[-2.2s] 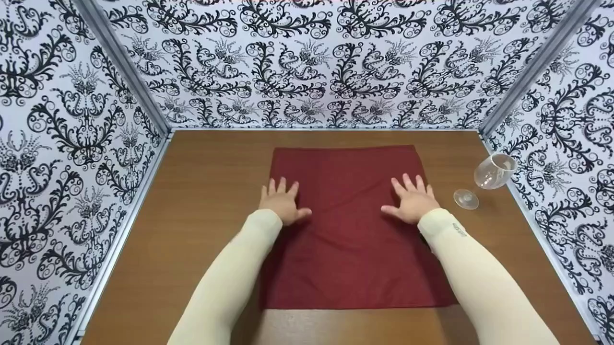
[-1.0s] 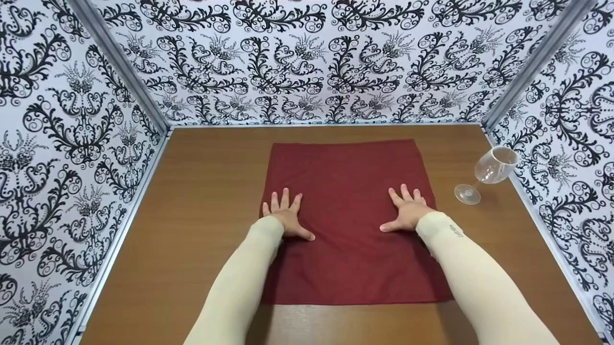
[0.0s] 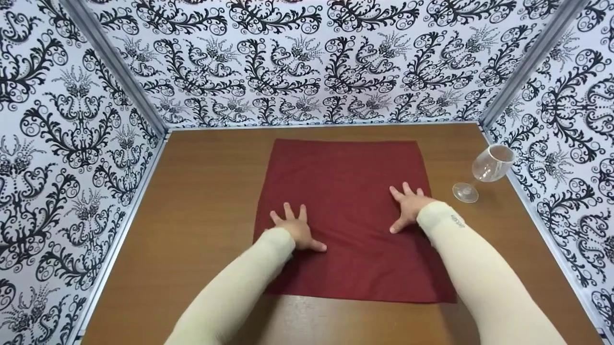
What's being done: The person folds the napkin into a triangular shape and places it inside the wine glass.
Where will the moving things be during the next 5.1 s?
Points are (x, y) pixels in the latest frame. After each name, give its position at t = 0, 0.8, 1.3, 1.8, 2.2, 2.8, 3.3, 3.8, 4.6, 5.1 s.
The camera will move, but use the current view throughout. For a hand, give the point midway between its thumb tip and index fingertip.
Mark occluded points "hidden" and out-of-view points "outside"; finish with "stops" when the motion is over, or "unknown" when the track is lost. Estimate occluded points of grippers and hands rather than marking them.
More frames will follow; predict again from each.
right hand: (391, 209) (390, 212) (389, 212) (395, 205) (395, 206) (395, 209) (397, 200) (397, 201) (397, 206) (401, 197)

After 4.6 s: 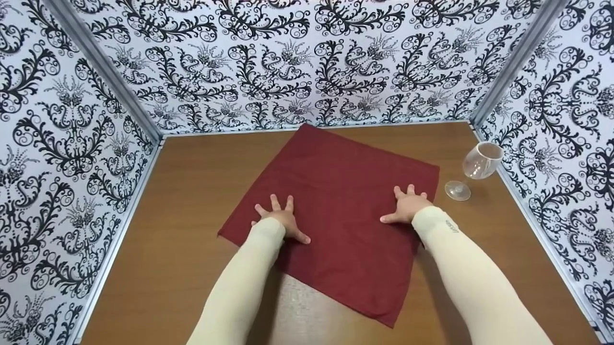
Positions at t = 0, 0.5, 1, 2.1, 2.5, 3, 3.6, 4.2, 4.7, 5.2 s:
left hand: (302, 220) (298, 221) (297, 221) (280, 217) unknown
right hand: (390, 205) (394, 196) (394, 200) (405, 198) (406, 203) stops

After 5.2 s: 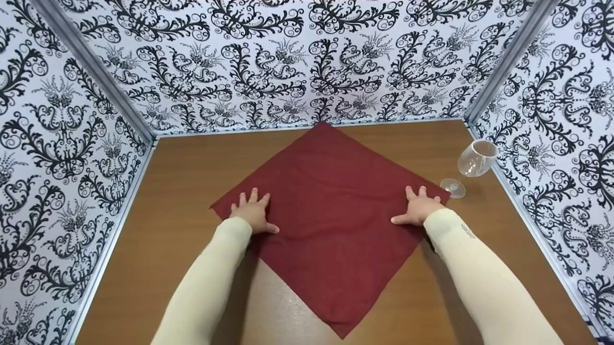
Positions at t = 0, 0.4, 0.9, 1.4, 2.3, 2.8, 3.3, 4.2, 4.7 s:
dark red cloth napkin: (332, 218) (332, 218) (332, 217) (332, 213) (332, 209) (332, 204) (331, 197) (332, 197) (333, 202)
left hand: (276, 215) (290, 241) (290, 244) (287, 241) (277, 237) (274, 227) (271, 208) (295, 227) (293, 236)
right hand: (401, 205) (381, 230) (384, 242) (386, 237) (395, 237) (403, 229) (400, 208) (383, 228) (383, 232)

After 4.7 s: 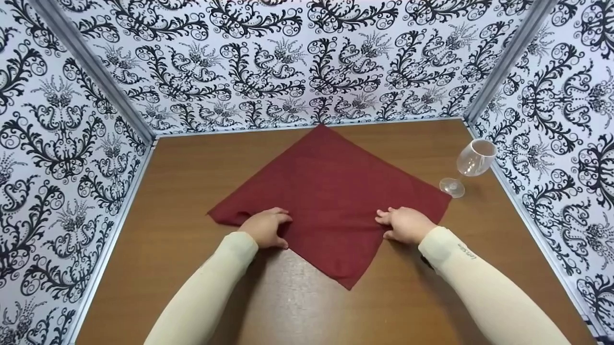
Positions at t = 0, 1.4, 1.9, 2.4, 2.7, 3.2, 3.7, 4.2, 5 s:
left hand: (292, 235) (287, 210) (287, 218) (283, 209) (292, 203) (300, 217) (300, 223) (294, 208) (295, 206)
right hand: (382, 231) (377, 210) (382, 221) (380, 207) (375, 204) (370, 219) (371, 224) (374, 205) (372, 207)

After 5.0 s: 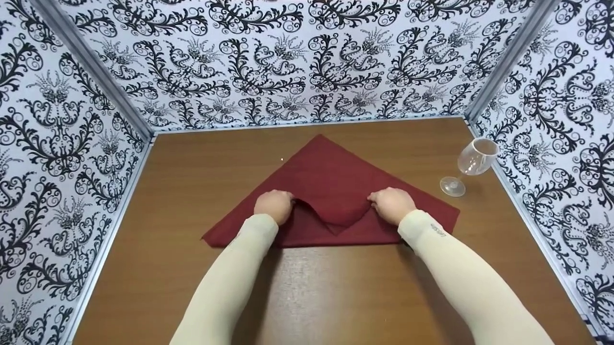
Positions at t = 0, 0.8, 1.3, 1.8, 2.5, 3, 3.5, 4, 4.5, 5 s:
dark red cloth napkin: (330, 205) (330, 207) (330, 208) (331, 210) (332, 213) (333, 218) (333, 217) (334, 220) (334, 220) (336, 225)
left hand: (295, 205) (288, 204) (288, 198) (287, 205) (283, 196) (284, 200) (285, 194) (287, 200) (293, 196) (294, 197)
right hand: (372, 206) (376, 201) (377, 190) (374, 198) (371, 194) (373, 200) (372, 192) stops

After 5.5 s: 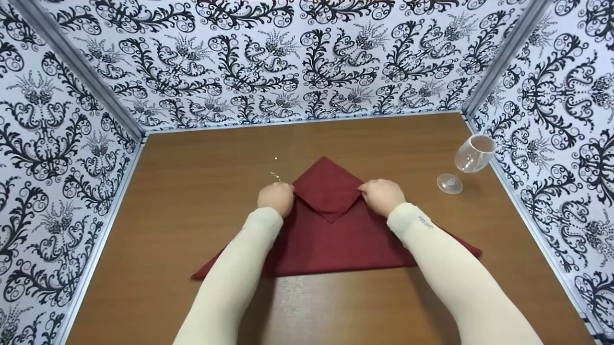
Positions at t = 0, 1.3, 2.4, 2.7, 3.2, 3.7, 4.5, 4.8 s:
left hand: (293, 197) (304, 198) (303, 193) (304, 198) (308, 195) (309, 196) (310, 220) (313, 227)
right hand: (363, 193) (358, 194) (359, 183) (356, 191) (353, 191) (353, 192) (353, 218) (354, 222)

